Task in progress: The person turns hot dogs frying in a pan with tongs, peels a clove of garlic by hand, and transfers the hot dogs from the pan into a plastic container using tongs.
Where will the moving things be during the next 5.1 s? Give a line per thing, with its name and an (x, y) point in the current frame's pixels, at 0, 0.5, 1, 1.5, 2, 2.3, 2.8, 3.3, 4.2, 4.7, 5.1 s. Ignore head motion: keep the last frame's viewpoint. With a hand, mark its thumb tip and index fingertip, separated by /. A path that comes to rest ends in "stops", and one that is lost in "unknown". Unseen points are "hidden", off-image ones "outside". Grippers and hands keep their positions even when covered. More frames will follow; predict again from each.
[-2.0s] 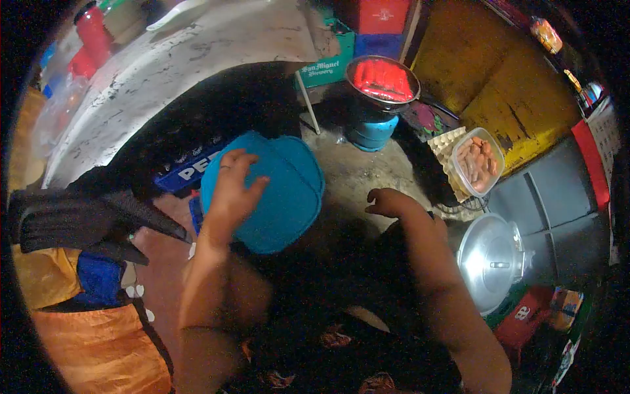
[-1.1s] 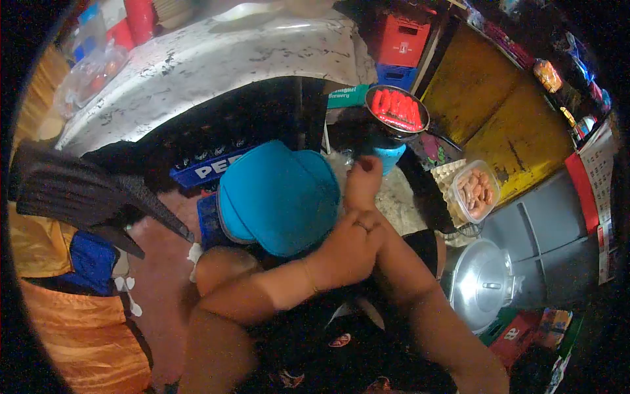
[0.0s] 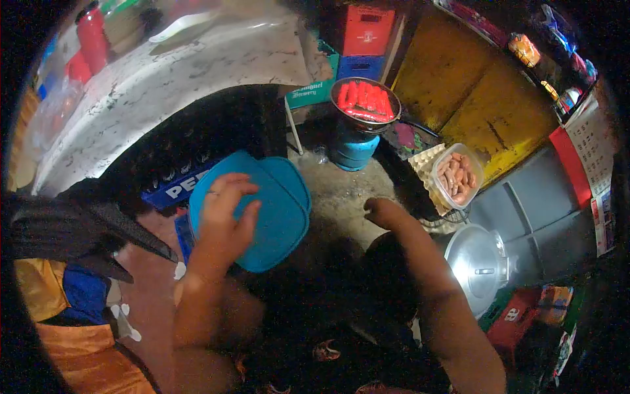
left hand: (252, 204)/(252, 190) (221, 210)/(217, 193) (434, 273)/(466, 222) (466, 272)/(484, 248) (264, 219)/(264, 212) (270, 226)/(270, 215) (272, 228)/(272, 218) (273, 229)/(272, 218) outside outside outside
right hand: (364, 218)/(366, 209) (353, 227)/(355, 217) (349, 224)/(351, 214) (352, 223)/(355, 212) (354, 223)/(357, 214) (349, 226)/(352, 215) (351, 227)/(353, 216) (352, 228)/(354, 217) (353, 225)/(354, 215) stops

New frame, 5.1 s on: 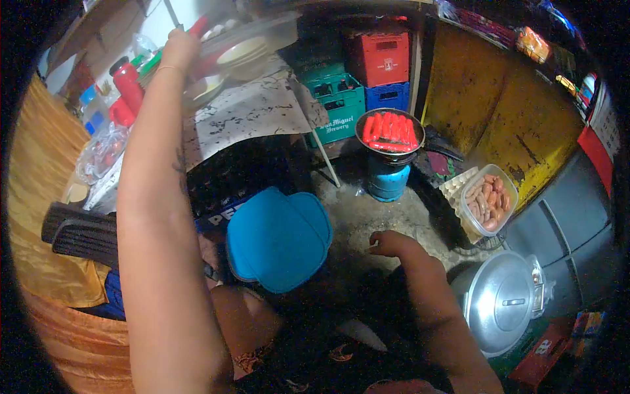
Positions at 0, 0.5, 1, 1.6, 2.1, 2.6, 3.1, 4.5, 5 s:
metal tongs with red handle: (205, 22) (193, 11) (207, 121) (330, 207) (332, 218) (334, 215) (339, 214) (354, 157) (360, 148)
left hand: (194, 37)/(185, 43) (186, 24)/(195, 25) (242, 165)/(251, 141) (320, 283)/(315, 266) (326, 286)/(318, 265) (328, 281)/(316, 265) (322, 270)/(322, 267) (338, 190)/(331, 182) (347, 166)/(342, 161)
right hand: (369, 254)/(372, 244) (368, 253)/(372, 244) (368, 255)/(372, 245) (372, 260)/(375, 248) (372, 265)/(371, 254) (357, 273)/(358, 266) (355, 273)/(356, 267) (346, 262)/(344, 253) (344, 256)/(339, 242)

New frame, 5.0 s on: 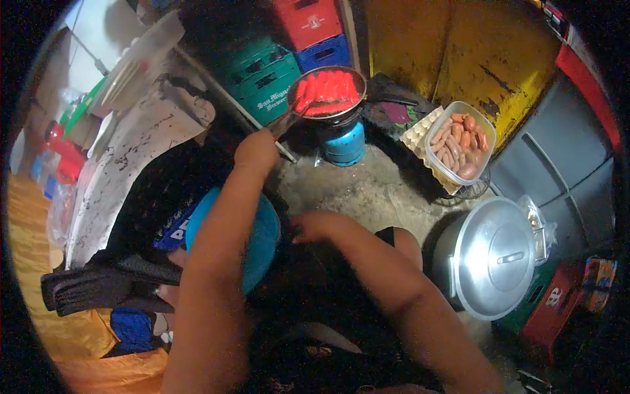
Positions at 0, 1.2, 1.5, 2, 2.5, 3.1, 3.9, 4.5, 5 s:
metal tongs with red handle: (283, 122) (290, 112) (293, 114) (294, 114) (305, 114) (304, 106) (308, 115) (290, 106) (296, 104)
left hand: (270, 148)/(265, 143) (274, 140)/(267, 137) (279, 142)/(272, 138) (283, 140)/(274, 135) (296, 140)/(287, 136) (297, 138)/(286, 136) (292, 136)/(288, 135) (281, 133)/(270, 130) (297, 121)/(283, 126)

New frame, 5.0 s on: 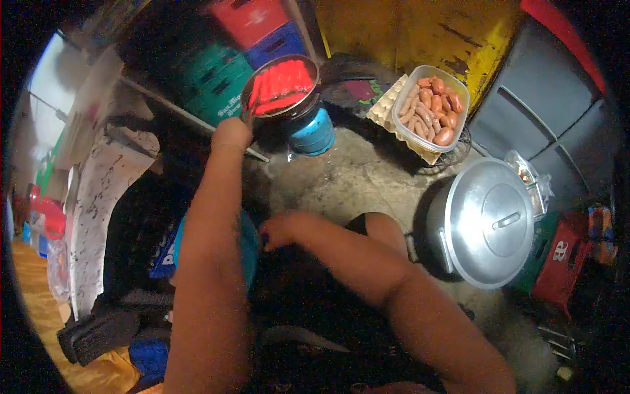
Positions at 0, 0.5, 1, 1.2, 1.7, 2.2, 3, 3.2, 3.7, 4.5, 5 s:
metal tongs with red handle: (246, 106) (241, 107) (247, 111) (248, 110) (251, 106) (257, 107) (257, 107) (252, 107) (253, 108) (261, 115) (258, 110)
left hand: (250, 123)/(238, 131) (239, 135)/(228, 134) (243, 135)/(232, 137) (249, 126)/(234, 133) (250, 128)/(239, 128) (255, 133)/(239, 130) (255, 134)/(242, 131) (251, 131)/(238, 131) (253, 122)/(238, 127) (247, 145)/(238, 138) (248, 134)/(242, 137)

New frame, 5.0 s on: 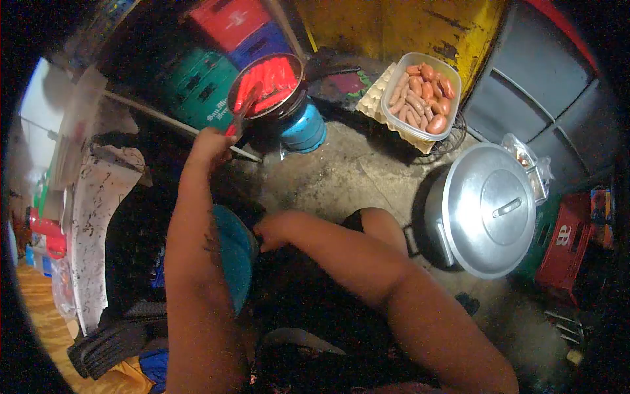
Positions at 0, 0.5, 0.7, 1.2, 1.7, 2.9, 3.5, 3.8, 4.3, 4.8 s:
metal tongs with red handle: (242, 112) (248, 120) (249, 120) (233, 117) (229, 118) (226, 118) (226, 116) (218, 122) (217, 130) (207, 198)
left hand: (234, 138)/(228, 141) (236, 128)/(250, 131) (235, 127)/(256, 130) (228, 140)/(232, 146) (195, 146)/(192, 142) (193, 134)/(195, 132) (196, 141)/(192, 140) (200, 153)/(194, 145) (219, 168)/(214, 171) (216, 254)/(219, 252)

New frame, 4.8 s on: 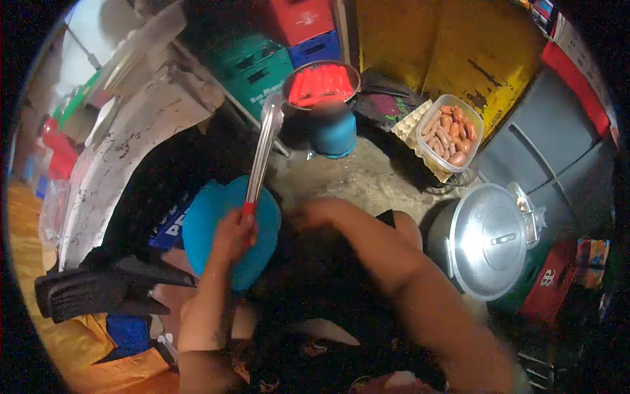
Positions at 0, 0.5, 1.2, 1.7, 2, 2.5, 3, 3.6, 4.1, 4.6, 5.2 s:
metal tongs with red handle: (260, 163) (270, 185) (272, 186) (268, 185) (268, 184) (266, 184) (272, 187) (288, 192) (289, 190) (272, 192) (238, 206)
left hand: (253, 217)/(254, 217) (254, 242)/(261, 236) (259, 246)/(264, 240) (256, 246)/(261, 238) (256, 242)/(262, 239) (254, 241)/(260, 241) (259, 241)/(263, 236) (271, 244)/(274, 235) (274, 243)/(277, 238) (265, 239)/(270, 242) (241, 248)/(243, 241)
right hand: (298, 231)/(294, 216) (291, 380)/(253, 358) outside outside outside outside (314, 296)/(310, 280) (566, 191)/(576, 186) (524, 221)/(531, 218) (356, 198)/(352, 189) (319, 212)/(319, 202)

